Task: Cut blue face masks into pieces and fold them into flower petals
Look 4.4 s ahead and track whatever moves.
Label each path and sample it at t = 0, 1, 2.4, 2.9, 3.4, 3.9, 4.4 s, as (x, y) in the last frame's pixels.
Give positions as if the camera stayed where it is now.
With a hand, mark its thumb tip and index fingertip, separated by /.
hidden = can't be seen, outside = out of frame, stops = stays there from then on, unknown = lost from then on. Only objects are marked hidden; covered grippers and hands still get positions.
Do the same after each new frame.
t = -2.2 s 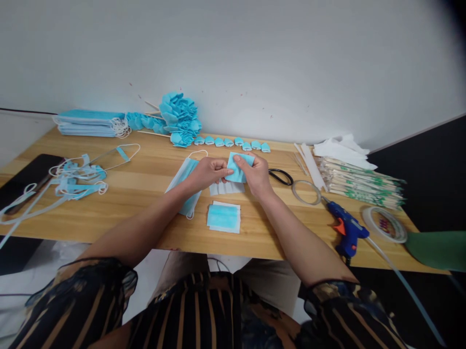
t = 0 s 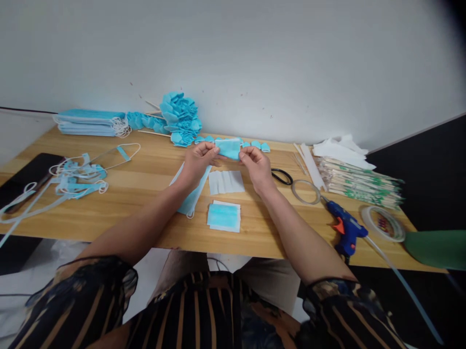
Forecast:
blue face mask piece: (229, 148) (235, 157) (230, 162) (228, 155) (232, 162) stops
left hand: (224, 146)/(215, 152) (229, 150)/(227, 147) (232, 155)/(221, 162) (226, 150)/(218, 158) (231, 155)/(222, 163) stops
right hand: (239, 151)/(241, 154) (238, 154)/(243, 162) (233, 157)/(240, 166) (230, 156)/(235, 164) (228, 157)/(233, 159) (238, 150)/(239, 162) (232, 156)/(236, 161)

